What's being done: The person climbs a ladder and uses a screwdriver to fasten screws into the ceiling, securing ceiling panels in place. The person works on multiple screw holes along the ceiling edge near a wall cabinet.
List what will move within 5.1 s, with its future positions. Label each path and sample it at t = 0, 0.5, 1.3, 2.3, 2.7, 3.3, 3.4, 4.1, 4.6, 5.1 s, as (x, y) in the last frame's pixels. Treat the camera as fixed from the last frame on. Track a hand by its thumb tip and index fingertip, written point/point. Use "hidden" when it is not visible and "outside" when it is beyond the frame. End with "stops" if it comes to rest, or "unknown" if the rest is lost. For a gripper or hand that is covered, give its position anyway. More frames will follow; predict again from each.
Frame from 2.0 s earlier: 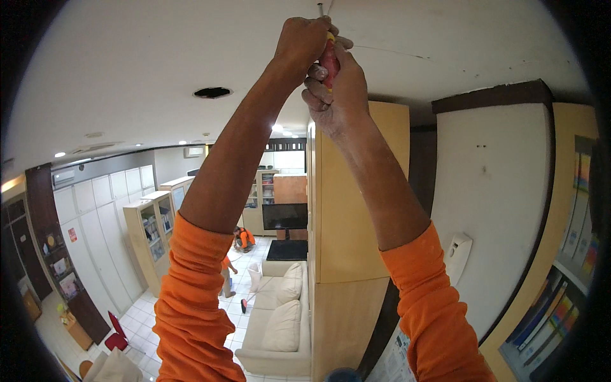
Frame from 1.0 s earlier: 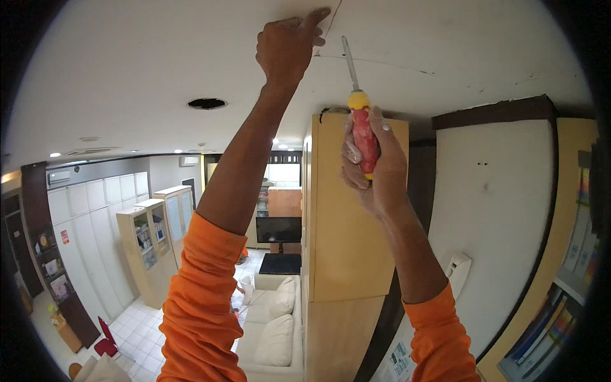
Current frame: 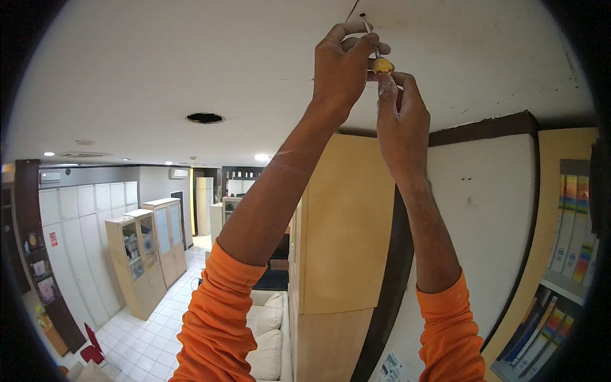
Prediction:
red and yellow screwdriver: (384, 71) (399, 69) (398, 65) (400, 70) (398, 59) (406, 69) (401, 62) (388, 71) (388, 72) (402, 99)
left hand: (379, 37)/(372, 32) (371, 26)/(377, 23) (376, 24)/(387, 21) (379, 22)/(397, 21) (379, 18)/(391, 23) (379, 16)/(389, 21) (379, 16)/(388, 21) (378, 27)/(385, 33) (387, 27)/(390, 32) (375, 26)/(378, 39)
right hand: (384, 81)/(386, 82) (391, 90)/(410, 67) (392, 79)/(402, 70) (406, 63)/(386, 75) (388, 68)/(399, 82) (413, 58)/(397, 75) (405, 67)/(407, 80) (395, 59)/(377, 78) (392, 61)/(376, 74) (421, 89)/(390, 104)

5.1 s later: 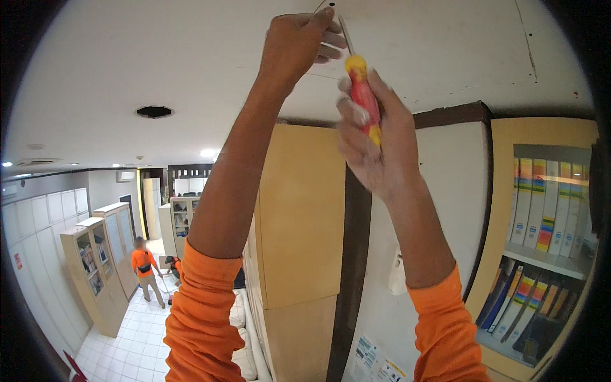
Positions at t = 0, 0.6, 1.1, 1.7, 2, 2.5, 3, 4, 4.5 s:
red and yellow screwdriver: (360, 84) (413, 315) hidden hidden hidden hidden hidden (411, 2) (406, 0)
left hand: (336, 16)/(336, 29) (322, 18)/(300, 34) (368, 170)/(364, 136) (345, 1)/outside unknown
right hand: (379, 75)/(348, 88) (420, 307)/(407, 315) (401, 363)/(397, 367) (393, 369)/(389, 373) (392, 371)/(388, 375) (391, 374)/(387, 377) (399, 343)/(401, 336) (420, 32)/outside (415, 29)/outside

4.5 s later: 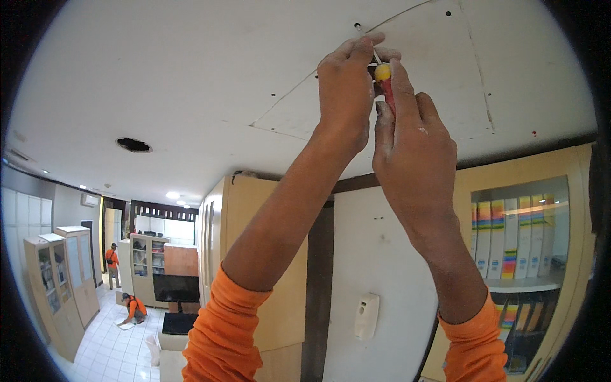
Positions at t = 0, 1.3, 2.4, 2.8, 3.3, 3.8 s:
red and yellow screwdriver: (386, 84) (375, 78) (346, 89) (348, 82) (350, 91) (348, 82)
left hand: (365, 39)/(381, 39) (371, 26)/(373, 36) (349, 38)/(358, 52) (358, 30)/(373, 47) (356, 37)/(359, 54) (355, 36)/(378, 48)
right hand: (389, 112)/(398, 69) (382, 86)/(366, 103) (360, 66)/(348, 84) (363, 58)/(352, 68) (369, 75)/(356, 87) (367, 61)/(350, 76)

